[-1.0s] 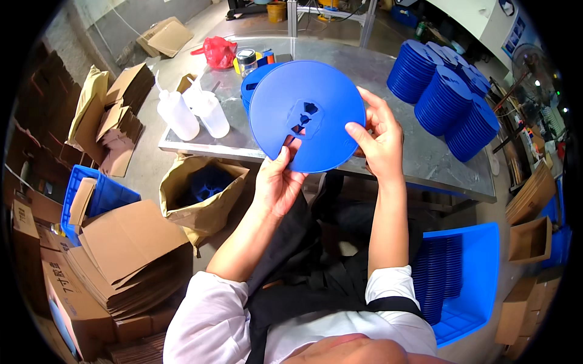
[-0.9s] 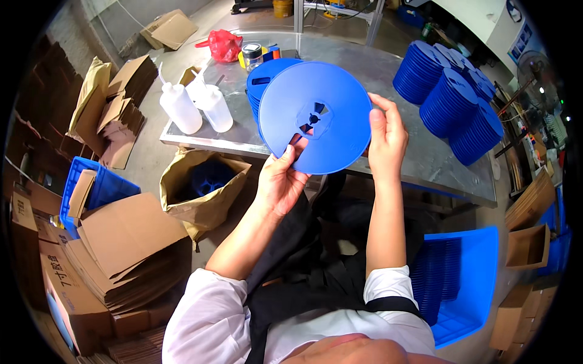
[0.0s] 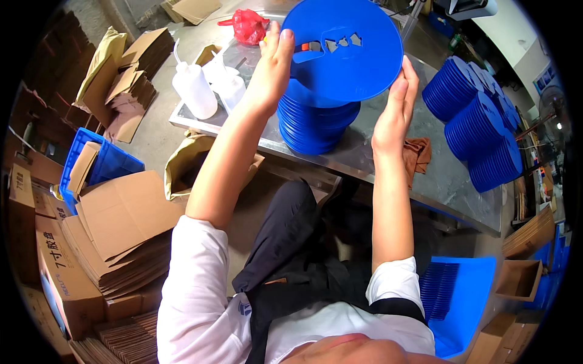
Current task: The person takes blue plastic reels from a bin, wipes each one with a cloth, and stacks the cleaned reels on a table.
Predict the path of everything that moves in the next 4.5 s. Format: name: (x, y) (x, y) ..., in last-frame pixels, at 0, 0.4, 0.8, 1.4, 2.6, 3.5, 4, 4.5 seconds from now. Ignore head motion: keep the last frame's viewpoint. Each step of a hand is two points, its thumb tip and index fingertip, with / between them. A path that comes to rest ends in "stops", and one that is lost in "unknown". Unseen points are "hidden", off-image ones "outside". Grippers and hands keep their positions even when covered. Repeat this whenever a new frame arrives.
blue plastic reel: (341, 47) (321, 77) (323, 80) (319, 81) (317, 79) (314, 61) (324, 59) (324, 59)
stack of blue reels: (315, 120) (315, 120) (318, 117) (315, 117) (313, 116) (308, 91) (317, 89) (317, 89)
left hand: (290, 34)/(272, 25) (277, 52)/(282, 57) (268, 56)/(289, 61) (259, 68)/(283, 67) (264, 105)/(281, 99) (270, 102)/(273, 89) (276, 124)/(261, 107) (274, 125)/(262, 110)
right hand: (401, 80)/(399, 59) (377, 85)/(372, 78) (386, 88)/(366, 74) (383, 93)/(364, 75) (357, 118)/(341, 109) (349, 102)/(347, 95) (459, 166)/(458, 166) (449, 158)/(452, 158)

